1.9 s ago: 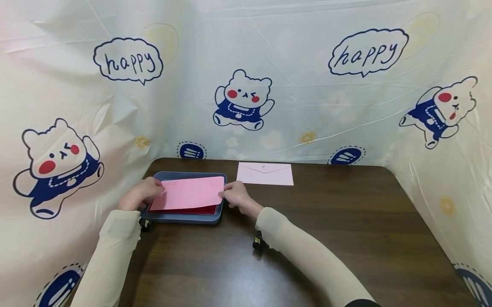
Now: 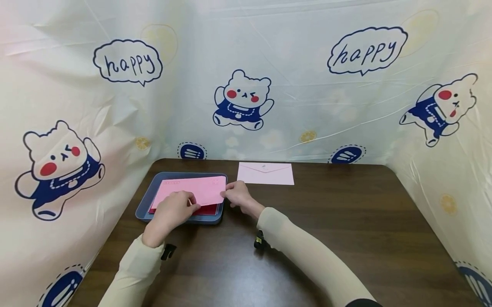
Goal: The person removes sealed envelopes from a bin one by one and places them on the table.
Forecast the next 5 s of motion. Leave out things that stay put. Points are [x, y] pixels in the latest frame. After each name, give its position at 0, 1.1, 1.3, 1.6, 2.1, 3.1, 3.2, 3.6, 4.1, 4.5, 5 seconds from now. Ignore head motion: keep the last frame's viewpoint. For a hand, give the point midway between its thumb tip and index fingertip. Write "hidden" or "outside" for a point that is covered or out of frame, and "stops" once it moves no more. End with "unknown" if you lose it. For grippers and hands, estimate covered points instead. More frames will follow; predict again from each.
bright pink envelope: [191, 191] [192, 192] [194, 192] [195, 192] [201, 193] [209, 194] [209, 194] [213, 193] [221, 193] [224, 192] [231, 192]
left hand: [190, 208] [208, 223] stops
right hand: [214, 193] [216, 193] [217, 193] [219, 194] [224, 194] [232, 196] [233, 196] [237, 196] [244, 196] [248, 196] [255, 196]

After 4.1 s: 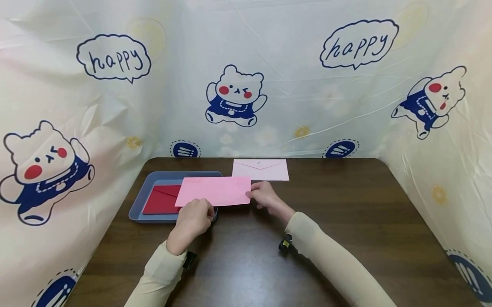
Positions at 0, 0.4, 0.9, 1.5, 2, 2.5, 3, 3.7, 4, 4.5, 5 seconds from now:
bright pink envelope: [215, 191] [218, 190] [226, 190] [233, 190] [239, 190] [243, 191] [248, 193] [254, 192] [258, 191] [266, 196] [273, 198]
right hand: [239, 194] [243, 193] [250, 193] [256, 193] [263, 193] [267, 194] [272, 195] [278, 195] [283, 196] [290, 199] [296, 202]

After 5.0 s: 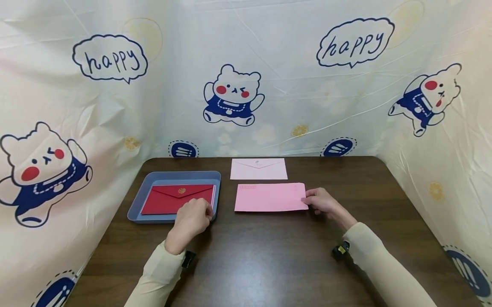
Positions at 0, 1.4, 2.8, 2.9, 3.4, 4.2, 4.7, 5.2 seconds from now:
bright pink envelope: [271, 197] [276, 198] [277, 199] [277, 200] [280, 200] [284, 200] [291, 199] [301, 199]
right hand: [294, 201] [302, 194] [270, 224] [270, 224] [275, 225] [275, 223] [284, 221] [293, 222]

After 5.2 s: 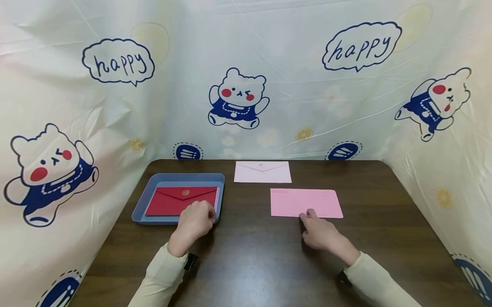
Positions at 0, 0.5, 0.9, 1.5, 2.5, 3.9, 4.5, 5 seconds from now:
bright pink envelope: [305, 203] [314, 203] [319, 203] [326, 200] [328, 195] [329, 186] [325, 181] [324, 176]
right hand: [296, 225] [305, 225] [310, 223] [316, 221] [318, 218] [314, 211] [313, 203] [316, 195]

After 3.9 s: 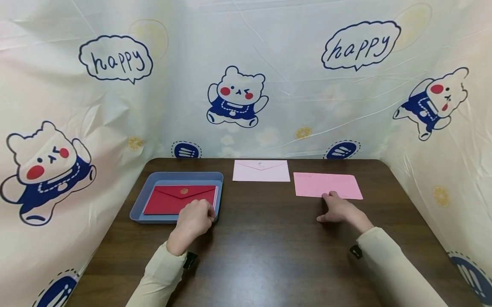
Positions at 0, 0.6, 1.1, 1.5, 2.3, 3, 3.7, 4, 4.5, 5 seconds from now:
bright pink envelope: [327, 185] [324, 180] [323, 175] [321, 173] stops
right hand: [313, 209] [312, 202] [315, 194] [314, 191] [312, 188] stops

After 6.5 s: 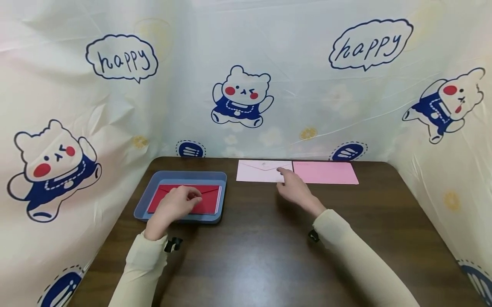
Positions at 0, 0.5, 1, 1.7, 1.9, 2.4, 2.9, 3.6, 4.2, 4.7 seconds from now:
left hand: [194, 200] [178, 187] [164, 184] [156, 184] [152, 183] [151, 184] [151, 186] stops
right hand: [271, 175] [247, 178] [228, 181] [207, 187] [205, 189] [203, 192] [200, 198] [200, 205] [200, 207] [200, 203]

